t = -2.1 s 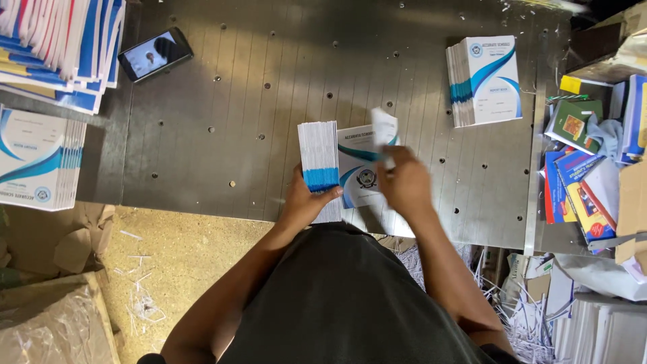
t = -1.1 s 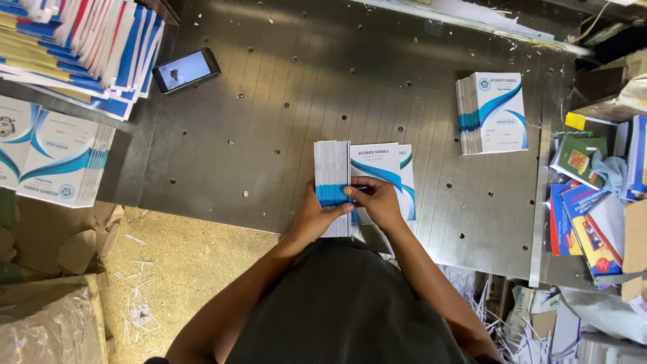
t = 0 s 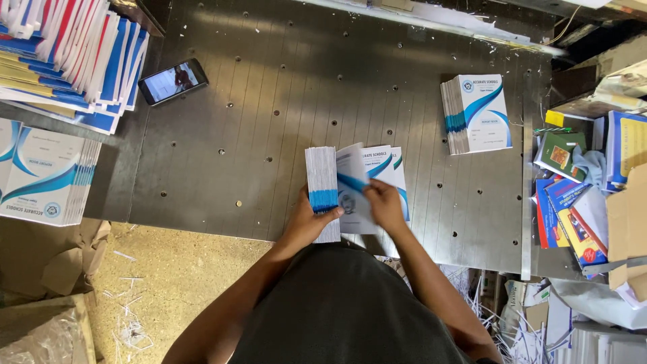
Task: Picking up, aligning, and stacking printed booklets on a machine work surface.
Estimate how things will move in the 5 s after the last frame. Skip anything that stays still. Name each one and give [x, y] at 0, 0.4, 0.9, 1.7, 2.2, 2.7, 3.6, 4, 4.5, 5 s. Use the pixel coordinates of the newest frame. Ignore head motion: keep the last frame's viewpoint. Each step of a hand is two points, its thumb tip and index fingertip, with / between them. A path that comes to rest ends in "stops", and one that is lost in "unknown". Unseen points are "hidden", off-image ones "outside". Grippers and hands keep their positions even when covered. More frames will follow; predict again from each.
right hand: [367, 190]/[362, 186] [345, 194]/[348, 186] [381, 185]/[378, 181] [389, 185]/[387, 176] [337, 198]/[343, 191] [394, 186]/[393, 174] [375, 188]/[383, 178] [343, 197]/[344, 190] [409, 175]/[404, 170] [337, 196]/[342, 184]

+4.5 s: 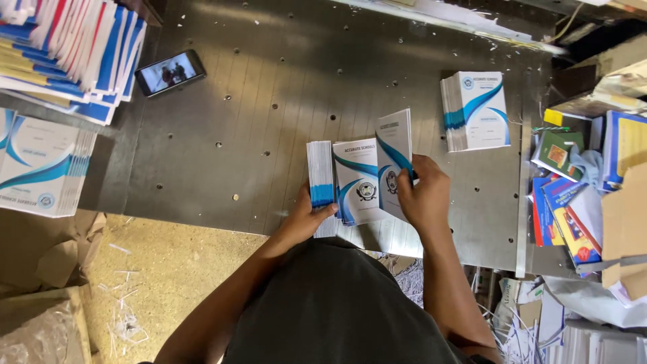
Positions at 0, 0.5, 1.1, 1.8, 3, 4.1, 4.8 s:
right hand: [407, 170]/[402, 165] [335, 191]/[340, 179] [386, 178]/[386, 169] [336, 191]/[338, 183] [389, 178]/[388, 172] [362, 189]/[362, 174] [385, 182]/[379, 175]

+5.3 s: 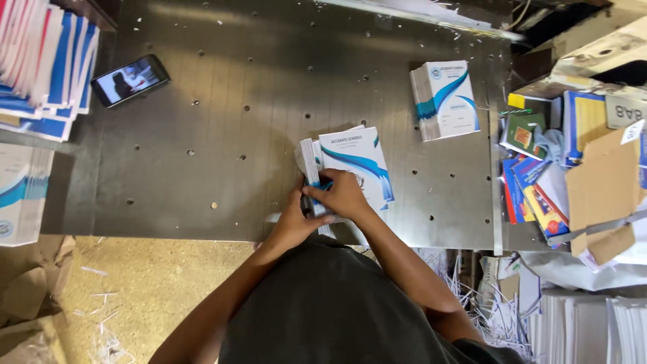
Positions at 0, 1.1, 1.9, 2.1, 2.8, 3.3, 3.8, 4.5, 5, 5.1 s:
stack of white and blue booklets: [312, 174] [350, 178] [288, 221] [301, 205] [305, 184] [311, 182] [310, 190] [325, 196] stops
left hand: [336, 217]/[304, 175] [283, 225]/[267, 216] [303, 243]/[273, 238] [303, 232]/[272, 212] [306, 203]/[259, 167] [318, 207]/[293, 188] [312, 208]/[290, 189] [302, 222]/[284, 200] [305, 226]/[296, 203] [303, 224]/[291, 199]
right hand: [307, 189]/[319, 181] [378, 165]/[386, 159] [306, 228]/[300, 196] [322, 213]/[314, 171] [305, 200]/[309, 159] [311, 206]/[315, 169] [315, 211]/[300, 189] [350, 201]/[348, 175] [330, 214]/[316, 194] [329, 212]/[318, 193]

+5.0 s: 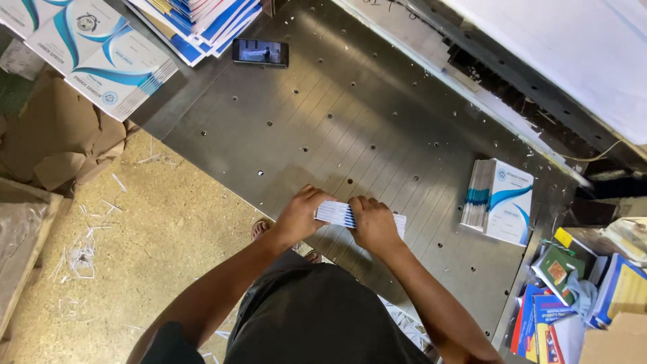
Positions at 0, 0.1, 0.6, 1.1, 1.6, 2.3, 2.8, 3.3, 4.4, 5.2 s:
stack of white and blue booklets: [359, 218] [357, 216] [342, 218] [211, 148] [170, 105] stops
stack of white and blue booklets: [498, 200] [498, 200] [498, 200] [498, 200] [498, 200] [498, 200] [495, 198] [358, 198] [333, 177] [330, 176]
left hand: [328, 225]/[334, 201] [326, 224]/[330, 196] [317, 230]/[314, 202] [204, 180]/[202, 170] [136, 111]/[119, 130] unknown
right hand: [352, 231]/[352, 205] [352, 229]/[353, 206] [343, 233]/[343, 211] [211, 145]/[235, 144] [197, 117]/[209, 123] [391, 159]/[395, 152] [508, 201]/[514, 196] [375, 196]/[390, 178] [343, 181]/[351, 175] [391, 209]/[399, 199]

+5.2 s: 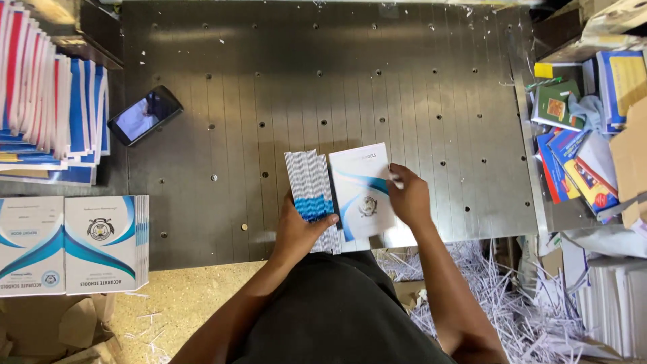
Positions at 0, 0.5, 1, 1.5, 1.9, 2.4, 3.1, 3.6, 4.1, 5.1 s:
right hand: [386, 182]/[386, 168] [343, 201]/[340, 196] [342, 201]/[344, 189] [369, 190]/[366, 185] [333, 205]/[337, 194] [350, 196]/[348, 189] [337, 202]/[335, 193] [341, 196]/[345, 182] [351, 195]/[350, 184] [328, 201]/[329, 196]

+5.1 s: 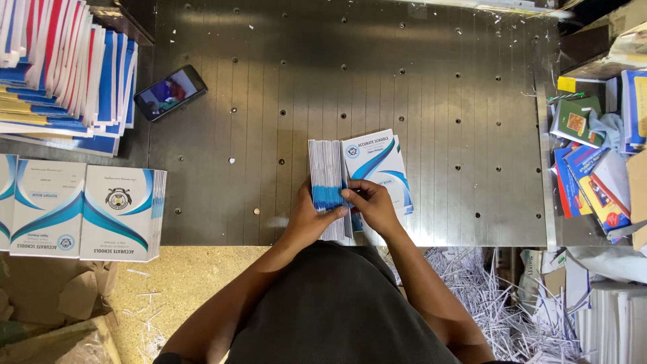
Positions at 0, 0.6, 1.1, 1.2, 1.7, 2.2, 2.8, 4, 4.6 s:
right hand: [342, 190]/[344, 186] [397, 179]/[399, 164] [354, 190]/[353, 182] [367, 188]/[363, 180] [341, 192]/[347, 181] [338, 192]/[340, 187] [366, 190]/[368, 170] [403, 175]/[407, 164] [387, 180]/[387, 171]

